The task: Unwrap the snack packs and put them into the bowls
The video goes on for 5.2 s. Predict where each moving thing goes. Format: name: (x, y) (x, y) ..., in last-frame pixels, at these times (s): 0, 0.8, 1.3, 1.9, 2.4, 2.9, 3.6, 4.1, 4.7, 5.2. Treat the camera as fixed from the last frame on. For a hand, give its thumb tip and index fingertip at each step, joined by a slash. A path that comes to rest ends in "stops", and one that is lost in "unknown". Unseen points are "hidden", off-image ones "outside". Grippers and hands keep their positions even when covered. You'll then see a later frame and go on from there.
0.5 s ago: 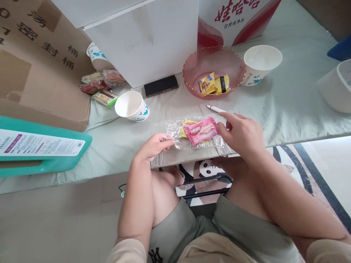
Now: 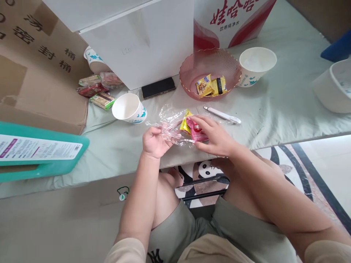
pink and yellow snack packs: (195, 128) (195, 126) (235, 96) (209, 75) stops
clear plastic wrap: (177, 128) (175, 125) (185, 132) (184, 138) (194, 136) (195, 135) (194, 147) (182, 157) (193, 134) (187, 133)
left hand: (163, 129)/(167, 129) (170, 128)/(174, 113) (158, 128)/(161, 115) (156, 139)/(169, 124) (158, 115)/(157, 115) (163, 118)/(162, 116) (158, 142)/(153, 133) (149, 142)/(147, 147) (165, 129)/(160, 123) (160, 132)/(148, 127)
right hand: (196, 142)/(187, 119) (184, 129)/(197, 102) (230, 73)/(229, 81) (191, 120)/(198, 99) (211, 103)/(212, 103) (218, 102)/(223, 99) (229, 133)/(230, 119) (229, 132)/(229, 135) (223, 123)/(229, 107) (222, 118)/(220, 101)

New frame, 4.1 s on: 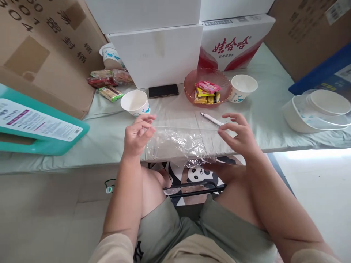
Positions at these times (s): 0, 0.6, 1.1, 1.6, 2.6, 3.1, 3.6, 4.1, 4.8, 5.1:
clear plastic wrap: (181, 145) (190, 131) (186, 129) (186, 142) (206, 144) (185, 134) (189, 124) (187, 115) (189, 121) (189, 115)
left hand: (157, 127)/(154, 132) (168, 123)/(164, 119) (163, 125)/(153, 120) (172, 160)/(164, 160) (198, 151)/(197, 132) (179, 142)/(180, 137) (177, 129)/(178, 133) (180, 113)/(177, 117) (178, 118)/(179, 120) (185, 124)/(185, 127)
right hand: (220, 130)/(220, 133) (216, 124)/(221, 114) (215, 121)/(215, 107) (189, 152)/(180, 144) (213, 129)/(213, 132) (196, 141)/(191, 137) (200, 126)/(201, 121) (195, 126)/(206, 108) (196, 133)/(205, 111) (199, 128)/(212, 105)

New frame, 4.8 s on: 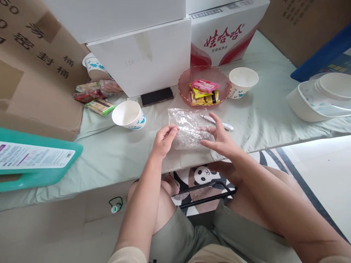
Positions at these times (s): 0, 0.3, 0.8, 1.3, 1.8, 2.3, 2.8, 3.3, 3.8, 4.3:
clear plastic wrap: (189, 129) (188, 122) (191, 139) (191, 131) (192, 139) (185, 132) (185, 136) (184, 129) (195, 155) (190, 132)
left hand: (177, 128)/(177, 129) (186, 133)/(186, 135) (181, 131)/(180, 132) (185, 138)/(183, 140) (181, 135)/(180, 130) (169, 123)/(169, 120) (174, 126)/(174, 124) (178, 127)/(170, 114) (180, 154)/(193, 129) (188, 132)/(184, 130)
right hand: (198, 141)/(205, 114) (202, 137)/(212, 107) (201, 138)/(204, 121) (208, 132)/(209, 123) (205, 138)/(209, 112) (201, 123)/(203, 113) (198, 127)/(199, 118) (199, 134)/(197, 122) (195, 141)/(193, 134) (200, 127)/(199, 128)

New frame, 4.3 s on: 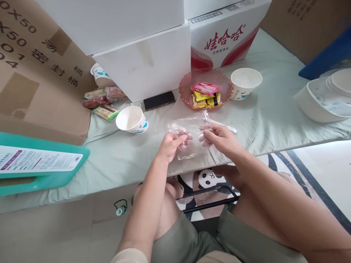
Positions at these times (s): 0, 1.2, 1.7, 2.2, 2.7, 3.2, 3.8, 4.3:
clear plastic wrap: (191, 136) (201, 130) (267, 61) hidden hidden hidden hidden hidden
green-edged biscuit packs: (106, 113) (106, 113) (106, 113) (106, 113) (106, 113) (106, 113) (89, 107) (172, 123)
clear plastic wrap: (106, 113) (106, 113) (106, 113) (106, 113) (106, 113) (106, 113) (89, 107) (171, 123)
left hand: (189, 136)/(186, 134) (201, 132)/(201, 131) (252, 73)/(258, 68) (255, 60)/(261, 61) (164, 123)/(161, 128) (106, 139)/(106, 151) (95, 140)/(100, 152) (160, 130)/(154, 130)
right hand: (201, 132)/(200, 132) (206, 132)/(209, 133) (222, 115)/(221, 112) (231, 109)/(228, 109) (210, 130)/(211, 129) (104, 118)/(102, 116) (88, 116)/(96, 108) (178, 124)/(170, 125)

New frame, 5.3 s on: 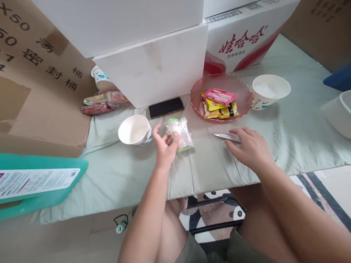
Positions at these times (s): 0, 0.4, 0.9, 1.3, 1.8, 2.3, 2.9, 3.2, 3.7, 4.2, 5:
white utility knife: (228, 137) (206, 139) (194, 137) (191, 147) (225, 136) (237, 140) stops
green-edged biscuit packs: (180, 134) (183, 130) (185, 128) (169, 126) (192, 148) (194, 150) (202, 155) (203, 159) (201, 157) (195, 155) (192, 157)
clear plastic wrap: (180, 134) (183, 130) (185, 128) (171, 127) (192, 147) (193, 149) (204, 153) (200, 155) (201, 146) (184, 149) hidden
left hand: (180, 135)/(163, 126) (182, 137)/(181, 129) (186, 140)/(187, 136) (172, 133)/(165, 130) (188, 140)/(180, 136) (180, 143)/(183, 142) (169, 156)/(167, 147) (178, 151)/(181, 150) (174, 142)/(174, 147) (168, 133)/(169, 139) unknown
right hand: (227, 140)/(226, 134) (206, 145)/(206, 150) (192, 141)/(191, 147) (193, 153)/(198, 161) (227, 136)/(221, 132) (205, 150)/(195, 143) (247, 137)/(239, 140) (218, 160)/(211, 152) (227, 140)/(220, 137) (207, 157)/(197, 149) (203, 164)/(194, 152)

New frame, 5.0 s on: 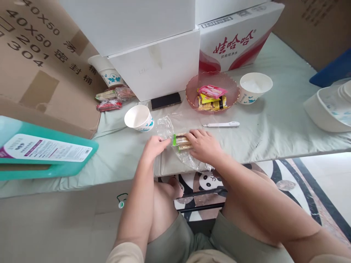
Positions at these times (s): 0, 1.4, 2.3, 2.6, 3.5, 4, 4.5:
green-edged biscuit packs: (184, 141) (211, 101) stops
clear plastic wrap: hidden (183, 144) (211, 138) (208, 143) (196, 137) (192, 133) (200, 131)
right hand: (192, 146)/(185, 137) (216, 111)/(216, 100) (235, 112)/(242, 111) (233, 111)/(240, 109) (224, 121)/(223, 120) (220, 121)/(223, 118) (240, 113)/(237, 111)

